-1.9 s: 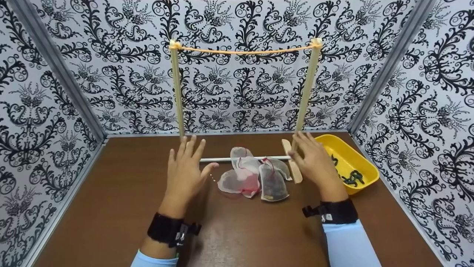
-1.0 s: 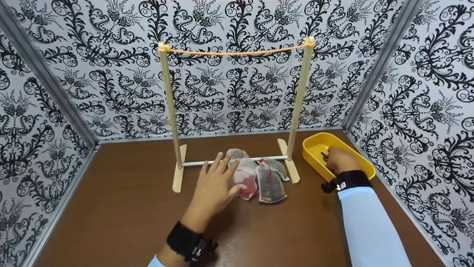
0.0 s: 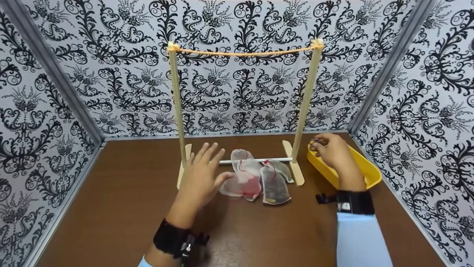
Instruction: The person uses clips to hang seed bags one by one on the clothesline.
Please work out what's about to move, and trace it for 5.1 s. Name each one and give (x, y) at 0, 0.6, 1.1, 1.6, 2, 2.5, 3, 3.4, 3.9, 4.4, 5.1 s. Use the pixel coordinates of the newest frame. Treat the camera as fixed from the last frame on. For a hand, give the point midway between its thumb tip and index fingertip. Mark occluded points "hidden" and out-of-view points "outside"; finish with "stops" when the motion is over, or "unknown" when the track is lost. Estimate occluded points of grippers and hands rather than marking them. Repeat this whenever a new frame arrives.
mesh bag of green seeds: (282, 170) (282, 170) (282, 170) (279, 168) (276, 166) (274, 165) (278, 148) (282, 103) (285, 79) (285, 78) (280, 80)
dark green clip: hidden (246, 158) (235, 171) (224, 167) (220, 166) (220, 166) (221, 147) (241, 80) (270, 47) (277, 54) (278, 58)
left hand: (230, 163) (218, 159) (233, 174) (220, 168) (214, 168) (213, 166) (216, 145) (232, 82) (256, 50) (264, 55) (270, 57)

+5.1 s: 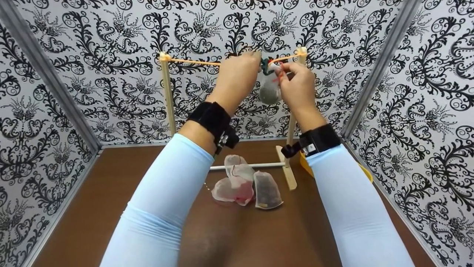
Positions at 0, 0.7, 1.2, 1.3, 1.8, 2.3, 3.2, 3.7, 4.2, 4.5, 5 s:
mesh bag of green seeds: (270, 87) (268, 97) (267, 102) stops
dark green clip: (265, 66) (265, 80) stops
dark green clip: (323, 165) (323, 165) (323, 165) (323, 165) (323, 165) (320, 160) (303, 148) (269, 154) (252, 165) (246, 166) (232, 170)
left hand: (257, 65) (222, 114) (180, 173) (177, 178) (178, 186) (179, 188) (178, 187) (179, 186) (180, 181) (203, 171) (226, 173)
right hand: (279, 71) (277, 85) (278, 96) (282, 99) (318, 138) (323, 169) (302, 151) (267, 158) (247, 167) (242, 169) (233, 174)

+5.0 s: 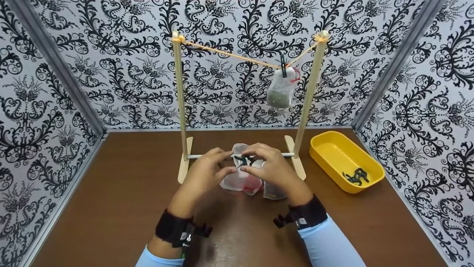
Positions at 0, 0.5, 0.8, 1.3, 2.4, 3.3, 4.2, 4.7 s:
mesh bag of dark seeds: (272, 193) (272, 193) (272, 193) (272, 193) (275, 174) (270, 94) (268, 89) (268, 89)
dark green clip: (243, 159) (242, 161) (242, 162) (229, 159) (216, 158) (228, 113) (252, 59) (259, 69)
left hand: (237, 162) (239, 165) (238, 166) (221, 158) (209, 158) (219, 116) (247, 58) (254, 68)
right hand: (243, 164) (242, 167) (242, 166) (272, 156) (279, 158) (275, 77) (274, 69) (273, 69)

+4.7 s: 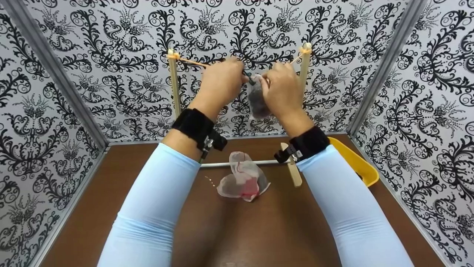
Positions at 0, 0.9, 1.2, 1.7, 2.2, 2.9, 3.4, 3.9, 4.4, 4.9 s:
mesh bag of dark seeds: (258, 99) (243, 106) (244, 110) stops
dark green clip: hidden hidden hidden hidden hidden (333, 167) (292, 157) (261, 164) (250, 166) (237, 176)
left hand: (245, 80) (199, 148) (186, 168) (183, 182) (184, 181) (184, 181) (184, 180) (184, 180) (192, 172) (229, 177)
right hand: (263, 80) (264, 98) (282, 98) (322, 140) (349, 182) (338, 176) (289, 167) (262, 170) (252, 169) (239, 176)

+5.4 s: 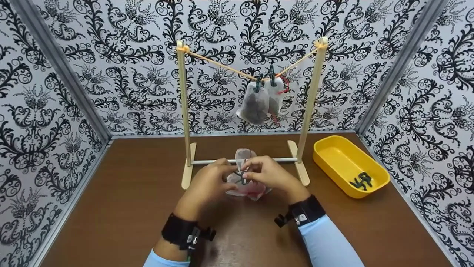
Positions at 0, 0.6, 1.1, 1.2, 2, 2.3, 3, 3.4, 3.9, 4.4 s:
mesh bag of pink seeds: (247, 189) (247, 189) (246, 186) (246, 186) (254, 189) (259, 183) (308, 120) (307, 99) (295, 88) (295, 91)
dark green clip: (241, 175) (230, 169) (223, 168) (223, 168) (220, 167) (219, 165) (248, 78) (265, 61) (279, 62) (287, 70)
left hand: (240, 179) (224, 174) (215, 171) (215, 171) (214, 170) (211, 167) (241, 77) (250, 64) (268, 58) (281, 65)
right hand: (243, 176) (255, 172) (259, 181) (260, 181) (258, 182) (263, 173) (308, 116) (314, 88) (303, 74) (301, 76)

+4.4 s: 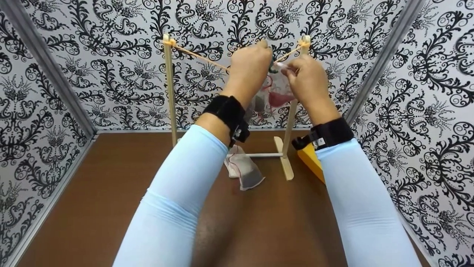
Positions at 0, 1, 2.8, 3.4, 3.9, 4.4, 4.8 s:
dark green clip: hidden hidden hidden (286, 151) (240, 151) (232, 155) (229, 153)
left hand: (266, 62) (207, 120) (177, 176) (184, 169) (222, 161) (233, 161) (226, 157)
right hand: (285, 73) (284, 90) (337, 176) (282, 155) (237, 153) (228, 157) (234, 152)

